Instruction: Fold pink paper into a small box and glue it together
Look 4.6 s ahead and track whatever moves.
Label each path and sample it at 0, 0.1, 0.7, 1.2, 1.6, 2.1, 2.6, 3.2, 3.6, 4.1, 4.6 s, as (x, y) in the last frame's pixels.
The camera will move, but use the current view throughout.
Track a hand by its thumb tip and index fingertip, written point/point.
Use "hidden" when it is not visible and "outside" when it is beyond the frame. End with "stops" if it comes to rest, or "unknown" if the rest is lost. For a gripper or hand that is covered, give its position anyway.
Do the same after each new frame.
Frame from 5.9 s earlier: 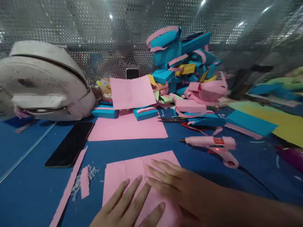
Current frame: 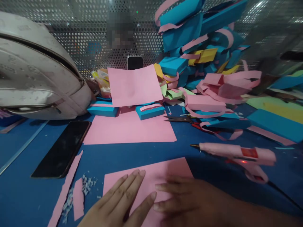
creased pink paper sheet: (149, 192) (149, 193) (161, 222) outside outside outside outside (156, 226) outside outside outside
left hand: (136, 213)/(154, 196) (137, 217)/(155, 197) outside outside outside outside unknown

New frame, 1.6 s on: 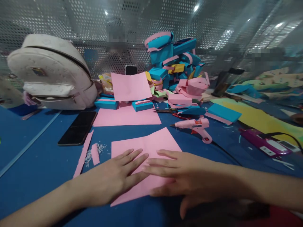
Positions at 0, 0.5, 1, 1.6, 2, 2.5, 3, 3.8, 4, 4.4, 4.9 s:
creased pink paper sheet: (147, 161) (146, 158) (147, 157) (145, 163) (146, 163) (148, 162) (146, 165) (146, 165) (146, 166) (153, 173) (152, 162)
left hand: (125, 181)/(152, 169) (136, 197)/(153, 170) unknown
right hand: (177, 215)/(151, 193) outside/(117, 205) outside/(113, 206) (196, 201)/(172, 180) (205, 203)/(186, 179) outside/(160, 202) (174, 223)/(156, 199) (154, 156)/(147, 138) (150, 155)/(149, 139) (159, 137)/(156, 138) (168, 132)/(166, 133)

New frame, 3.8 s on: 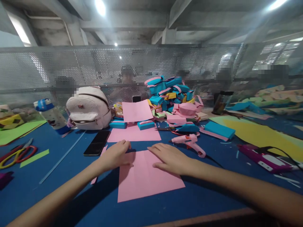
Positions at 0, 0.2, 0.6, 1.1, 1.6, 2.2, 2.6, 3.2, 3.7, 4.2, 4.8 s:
creased pink paper sheet: (148, 173) (148, 174) (151, 176) (149, 164) (147, 164) (151, 174) (141, 157) (139, 164) (139, 168) (139, 168) (141, 172)
left hand: (131, 164)/(131, 152) (132, 168)/(130, 154) (129, 152)/(130, 151) (131, 150)/(132, 144) (129, 155)/(128, 137) (128, 168)/(132, 160) (120, 153)/(118, 144) (120, 147)/(117, 138) (117, 149)/(116, 143) (117, 150)/(117, 144) (142, 153)/(143, 148)
right hand: (154, 165)/(149, 150) (151, 165)/(151, 152) (155, 147)/(153, 148) (158, 142)/(157, 143) (161, 146)/(162, 148) (163, 154)/(163, 155) (162, 150)/(160, 132) (161, 148)/(161, 146) (161, 150)/(168, 152) (162, 151)/(165, 150) (160, 153)/(166, 150)

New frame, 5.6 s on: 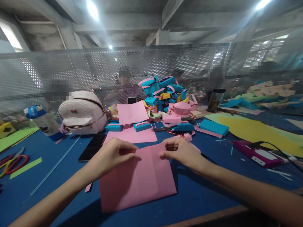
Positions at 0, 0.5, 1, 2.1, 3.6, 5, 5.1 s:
creased pink paper sheet: (137, 177) (136, 181) (145, 191) (145, 181) (146, 177) (148, 175) (148, 174)
left hand: (142, 156)/(135, 161) (140, 157)/(137, 162) (148, 161)/(142, 167) (131, 158)/(133, 161) (145, 192)/(161, 186) (153, 196)/(170, 191) (158, 195)/(177, 190)
right hand: (157, 155)/(165, 156) (157, 153)/(164, 154) (151, 156)/(151, 156) (146, 164)/(143, 164) stops

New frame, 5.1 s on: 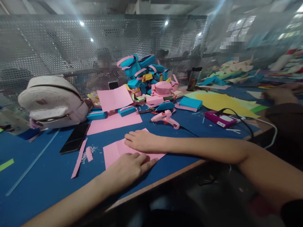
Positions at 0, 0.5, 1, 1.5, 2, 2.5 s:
creased pink paper sheet: (132, 153) (130, 151) (131, 152) (131, 156) (132, 154) (130, 140)
left hand: (141, 166)/(156, 159) (150, 163)/(166, 154) (145, 171)/(158, 159) (98, 207)/(122, 186) (122, 179)/(130, 169) (119, 160)/(127, 153)
right hand: (130, 144)/(129, 144) (130, 143)/(129, 142) (130, 143)/(130, 143) (131, 143)/(130, 143) (150, 170)/(146, 159) (147, 147)/(150, 149)

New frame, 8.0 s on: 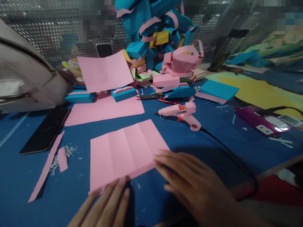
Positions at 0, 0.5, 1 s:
right hand: (166, 182)/(154, 165) (166, 200)/(154, 163) (164, 178)/(151, 166)

